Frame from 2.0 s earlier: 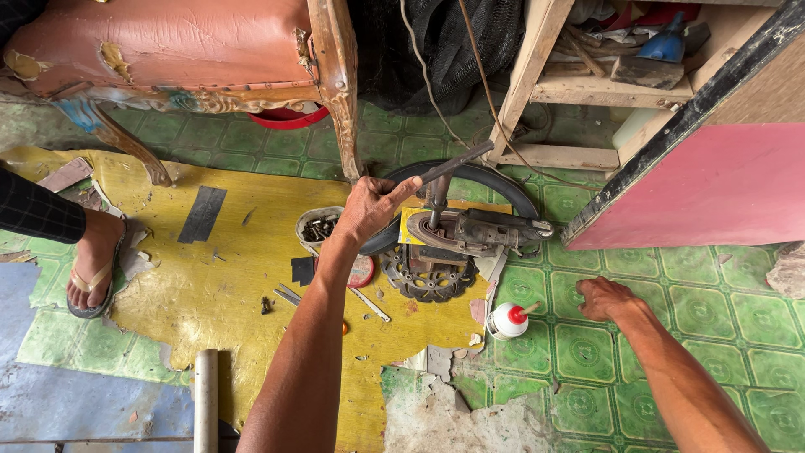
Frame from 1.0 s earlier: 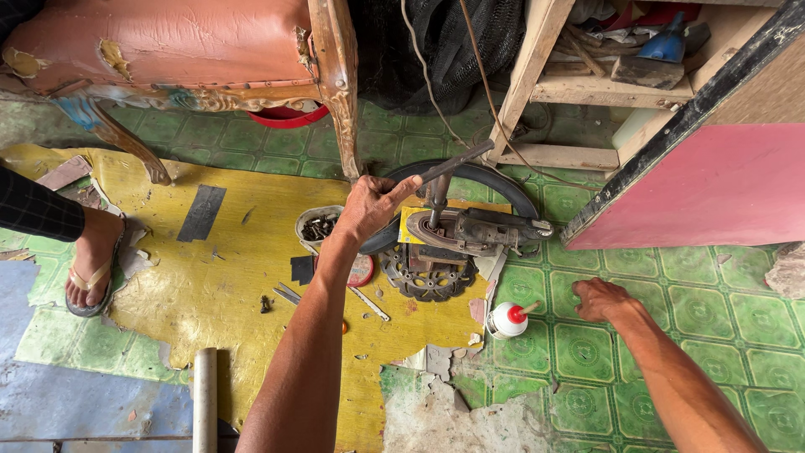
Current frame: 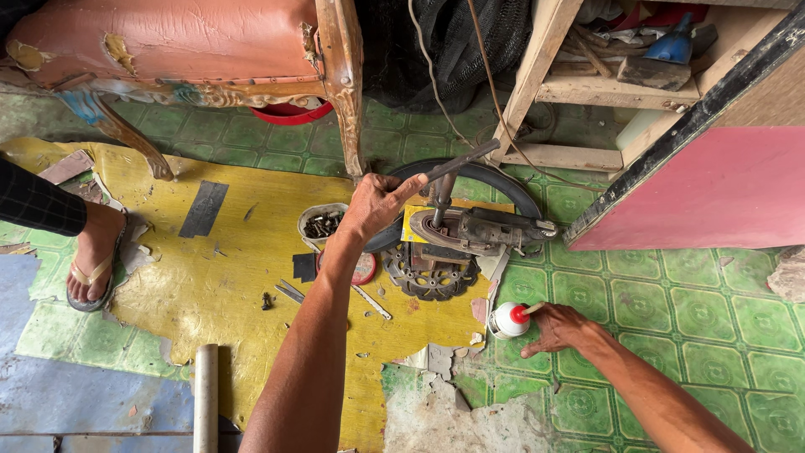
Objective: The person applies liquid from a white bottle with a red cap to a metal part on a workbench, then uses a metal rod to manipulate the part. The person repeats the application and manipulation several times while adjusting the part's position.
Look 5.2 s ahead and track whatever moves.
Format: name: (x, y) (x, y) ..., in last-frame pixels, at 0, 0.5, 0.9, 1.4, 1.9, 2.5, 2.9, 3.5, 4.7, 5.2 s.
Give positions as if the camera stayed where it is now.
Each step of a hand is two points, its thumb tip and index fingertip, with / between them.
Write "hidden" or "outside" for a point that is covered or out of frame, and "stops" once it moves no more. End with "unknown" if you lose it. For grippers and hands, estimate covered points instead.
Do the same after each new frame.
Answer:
white bottle with red cap: (509, 320) (508, 315) (491, 311) (485, 317) (488, 313) (508, 316) (508, 316) (495, 319) (482, 319) (480, 318)
left hand: (424, 181)/(402, 210) (424, 181)/(405, 206) (426, 180)/(401, 210) (425, 180)/(407, 203) (431, 176)/(419, 187) stops
right hand: (519, 362)/(521, 313) (483, 345)/(488, 316) (471, 336)/(475, 288) (469, 336)/(473, 310) (469, 335)/(475, 304) (502, 343)/(503, 305) (502, 345)/(502, 307) (482, 346)/(484, 308) (467, 338)/(480, 318) (465, 335)/(476, 316)

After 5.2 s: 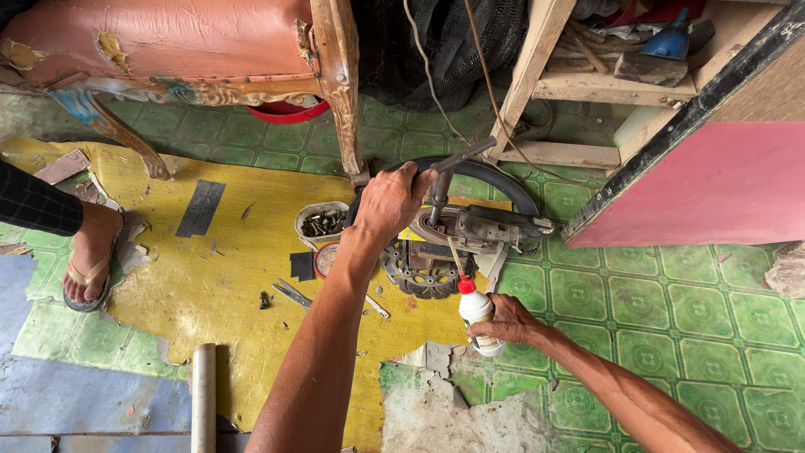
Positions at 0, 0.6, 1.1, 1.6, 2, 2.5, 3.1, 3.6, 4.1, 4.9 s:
white bottle with red cap: (478, 316) (476, 312) (472, 305) (474, 297) (478, 295) (477, 297) (474, 316) (513, 301) (548, 302) (548, 302)
right hand: (463, 333)/(474, 314) (460, 327)/(463, 316) (459, 296)/(456, 303) (462, 284)/(457, 289) (467, 281)/(461, 285) (465, 285)/(459, 292) (464, 347)/(464, 312) (502, 324)/(504, 282) (555, 341)/(566, 312) (570, 333)/(563, 297)

